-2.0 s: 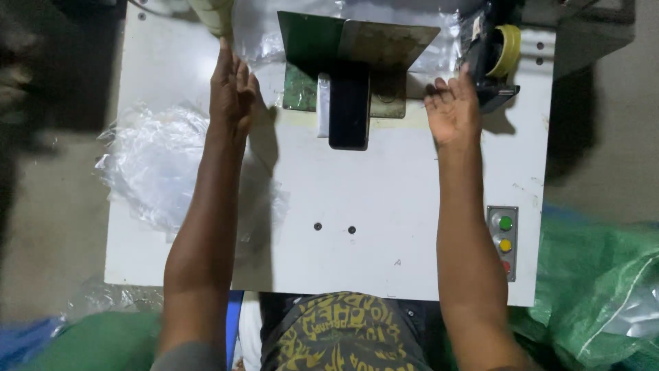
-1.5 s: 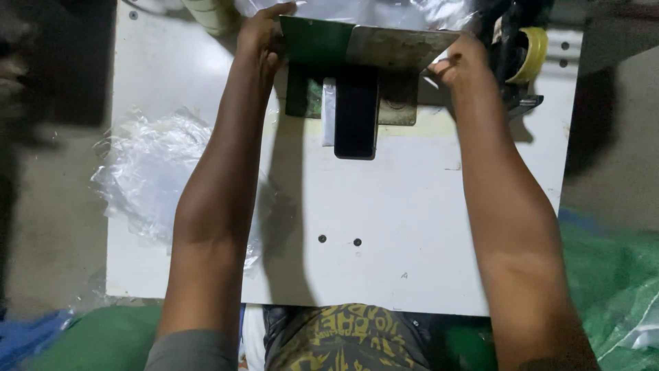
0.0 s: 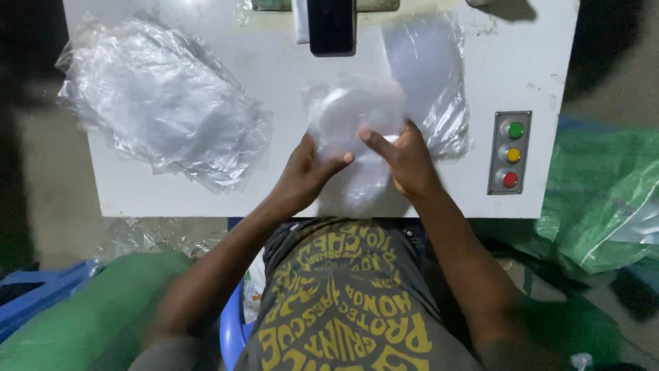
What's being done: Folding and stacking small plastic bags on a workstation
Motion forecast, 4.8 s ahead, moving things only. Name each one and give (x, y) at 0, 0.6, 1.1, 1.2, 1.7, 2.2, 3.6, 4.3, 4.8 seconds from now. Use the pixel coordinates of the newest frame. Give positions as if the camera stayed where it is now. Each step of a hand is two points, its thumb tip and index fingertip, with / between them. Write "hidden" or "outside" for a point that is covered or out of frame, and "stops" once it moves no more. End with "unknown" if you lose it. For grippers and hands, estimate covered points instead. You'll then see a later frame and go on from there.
stack of small clear plastic bags: (356, 134) (335, 208) (318, 230) (332, 218) (340, 171) (361, 177) (351, 156) (343, 151) (343, 146)
single clear plastic bag: hidden hidden hidden hidden hidden hidden (291, 134) (343, 151) (346, 143)
left hand: (357, 156)/(343, 123) (308, 219)/(332, 256) (317, 261)/(304, 199) (323, 225)/(320, 209) (327, 162)/(328, 155) (215, 117)/(195, 117) (350, 137)/(344, 137) (344, 158)/(335, 121) (340, 173)/(335, 135)
right hand: (353, 129)/(365, 115) (373, 213)/(365, 180) (351, 226)/(327, 220) (361, 205)/(335, 204) (347, 187)/(353, 166) (370, 188)/(367, 167) (356, 154)/(342, 158) (354, 135)/(345, 143) (329, 196)/(331, 149)

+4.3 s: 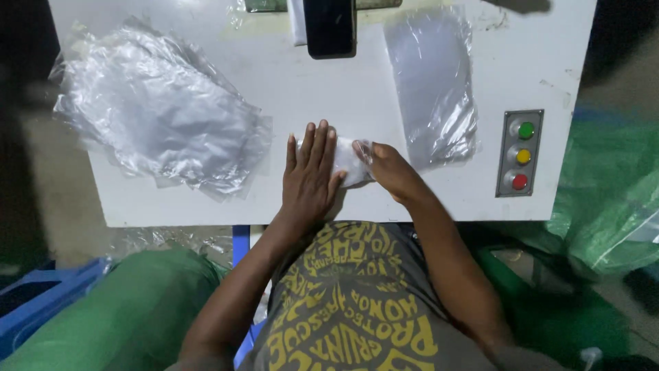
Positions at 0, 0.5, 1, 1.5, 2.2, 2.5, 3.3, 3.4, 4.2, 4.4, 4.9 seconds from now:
stack of small clear plastic bags: (345, 162) (343, 158) (347, 170) (359, 197) (356, 197) (352, 188) (353, 145) (356, 142) (406, 180) (380, 187) (380, 187)
stack of small clear plastic bags: (430, 88) (430, 88) (430, 88) (430, 88) (430, 88) (430, 88) (430, 88) (430, 88) (430, 88) (430, 88) (433, 103)
single clear plastic bag: (345, 162) (346, 155) (347, 165) (359, 197) (356, 197) (352, 188) (353, 145) (356, 142) (406, 180) (380, 187) (380, 187)
left hand: (346, 170)/(335, 132) (342, 183)/(336, 145) (342, 180)/(318, 138) (353, 186)/(350, 179) (358, 181)/(348, 183) (349, 171)/(358, 171) (354, 175)/(365, 164) (355, 174)/(371, 163) (403, 184)/(411, 178) (394, 154)/(370, 104) (395, 104)/(384, 89)
right hand: (355, 143)/(346, 150) (332, 208)/(332, 160) (354, 173)/(354, 144) (364, 184)/(363, 188) (368, 182)/(363, 175) (365, 173)/(362, 166) outside (499, 3)/(494, 11) (407, 179)/(443, 167) (441, 120)/(482, 97) (455, 75)/(465, 93)

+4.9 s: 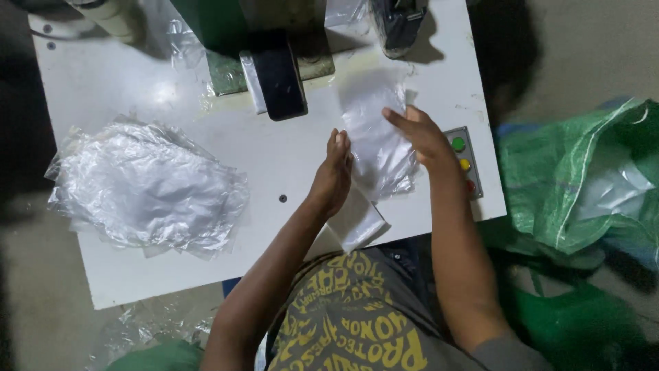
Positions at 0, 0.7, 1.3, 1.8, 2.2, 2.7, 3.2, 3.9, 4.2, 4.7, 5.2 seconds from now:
stack of small clear plastic bags: (377, 134) (340, 277) (311, 270) (327, 211) (321, 215) (364, 171) (289, 194) (363, 181) (313, 189) (308, 203) (327, 199)
single clear plastic bag: hidden hidden hidden hidden hidden (197, 208) (225, 185) (314, 178) (290, 188) (308, 203) (330, 197)
left hand: (342, 136)/(335, 130) (308, 274)/(327, 262) (283, 287)/(286, 267) (292, 222)/(251, 193) (268, 212)/(250, 177) (184, 200)/(185, 200) (226, 200)/(228, 192) (294, 218)/(299, 186) (320, 228)/(313, 199) (354, 236)/(363, 219) (327, 216)/(310, 183)
right hand: (385, 109)/(398, 122) (353, 269)/(340, 267) (334, 269)/(313, 267) (340, 209)/(338, 196) (321, 232)/(312, 212) (359, 181)/(363, 165) (295, 204)/(292, 185) (358, 193)/(364, 185) (332, 197)/(330, 177) (343, 186)/(332, 177) (354, 170)/(352, 157)

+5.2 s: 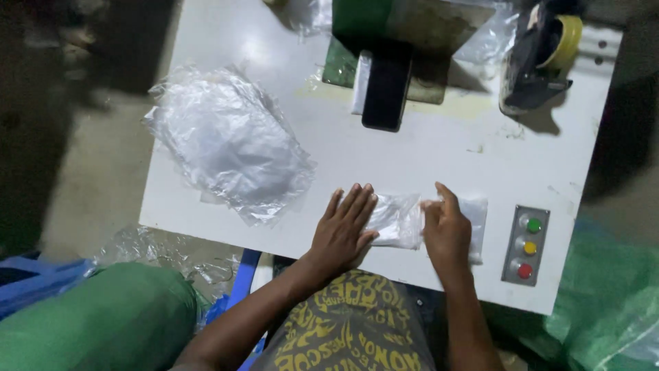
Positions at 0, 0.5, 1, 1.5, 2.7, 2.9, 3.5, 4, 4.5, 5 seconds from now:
stack of small clear plastic bags: (472, 225) (472, 225) (472, 225) (472, 225) (472, 225) (472, 225) (472, 225) (465, 230) outside hidden
stack of small clear plastic bags: (386, 220) (386, 209) (382, 229) (385, 254) (400, 203) (402, 199) (451, 261) (463, 226) outside hidden
single clear plastic bag: (472, 225) (472, 225) (472, 225) (472, 225) (472, 225) (472, 225) (472, 225) (465, 230) outside hidden
single clear plastic bag: (389, 220) (386, 209) (383, 224) (385, 254) (400, 203) (402, 199) (451, 261) (463, 226) outside hidden
left hand: (380, 236)/(375, 198) (373, 220)/(375, 187) (375, 221)/(373, 205) (384, 236)/(388, 224) (385, 221)/(399, 210) (391, 229)/(408, 213) (446, 259)/(458, 266) outside/(508, 340) unknown
right hand: (424, 204)/(426, 190) (377, 222)/(392, 188) (389, 223)/(389, 206) (400, 242)/(392, 229) (536, 108)/(528, 119) (492, 143)/(486, 140) (431, 259)/(457, 245) (462, 251)/(493, 249) outside outside

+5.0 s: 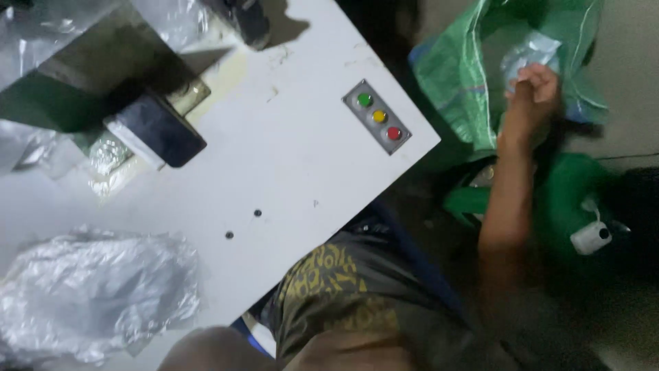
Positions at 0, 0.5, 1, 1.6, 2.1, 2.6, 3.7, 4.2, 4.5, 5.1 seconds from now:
stack of small clear plastic bags: hidden hidden outside (16, 71) outside (208, 198) (270, 275) (262, 282) (270, 299) (264, 220)
stack of small clear plastic bags: hidden hidden (147, 8) outside (245, 119) (259, 139) stops
left hand: (517, 261)/(529, 259) (358, 145)/(372, 134) outside outside/(4, 96) outside (189, 203)/(178, 192) (248, 278)/(247, 269) (249, 306)/(283, 314) (245, 329)/(248, 306) (234, 254)/(205, 247)
right hand: (523, 79)/(533, 71) (316, 100)/(313, 92) (198, 21)/(207, 39) (161, 8)/outside (288, 142)/(267, 135) (214, 197)/(212, 179) (297, 264)/(268, 256) (285, 266)/(262, 239) (288, 292)/(269, 290) (281, 230)/(278, 211)

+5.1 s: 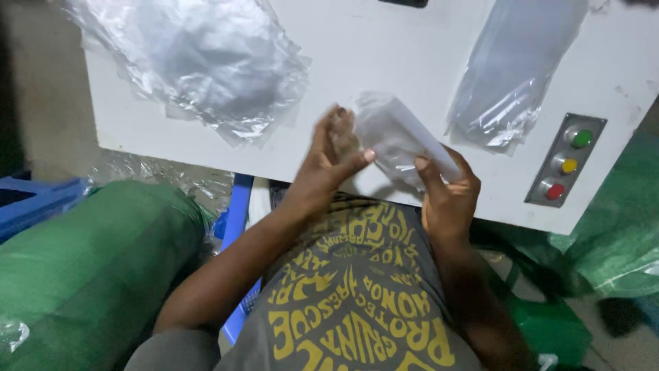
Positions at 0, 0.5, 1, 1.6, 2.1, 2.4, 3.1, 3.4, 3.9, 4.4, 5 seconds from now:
stack of small clear plastic bags: (404, 139) (399, 156) (390, 141) (392, 150) (394, 139) (395, 198) (431, 179) (334, 131) (406, 155) (396, 152) (389, 138)
single clear plastic bag: hidden hidden (290, 117) (359, 99) (379, 96) (359, 133) (389, 123) (324, 130) (413, 157) (403, 154) (392, 129)
left hand: (373, 151)/(343, 107) (322, 127)/(316, 82) (257, 93)/(265, 94) (340, 155)/(347, 123) (334, 127)/(338, 120) (361, 148)/(349, 140) (375, 182)/(380, 175) (398, 186)/(408, 168) (417, 164)/(421, 122) (390, 169)/(385, 112) (376, 146)/(365, 103)
right hand: (410, 166)/(424, 147) (402, 170)/(408, 148) (395, 159)/(405, 139) (402, 175)/(408, 142) (409, 160)/(412, 129) (410, 207)/(401, 193) (434, 170)/(425, 157) (416, 165)/(405, 152) (416, 149)/(410, 127) (439, 146)/(437, 119) (399, 147)/(416, 113)

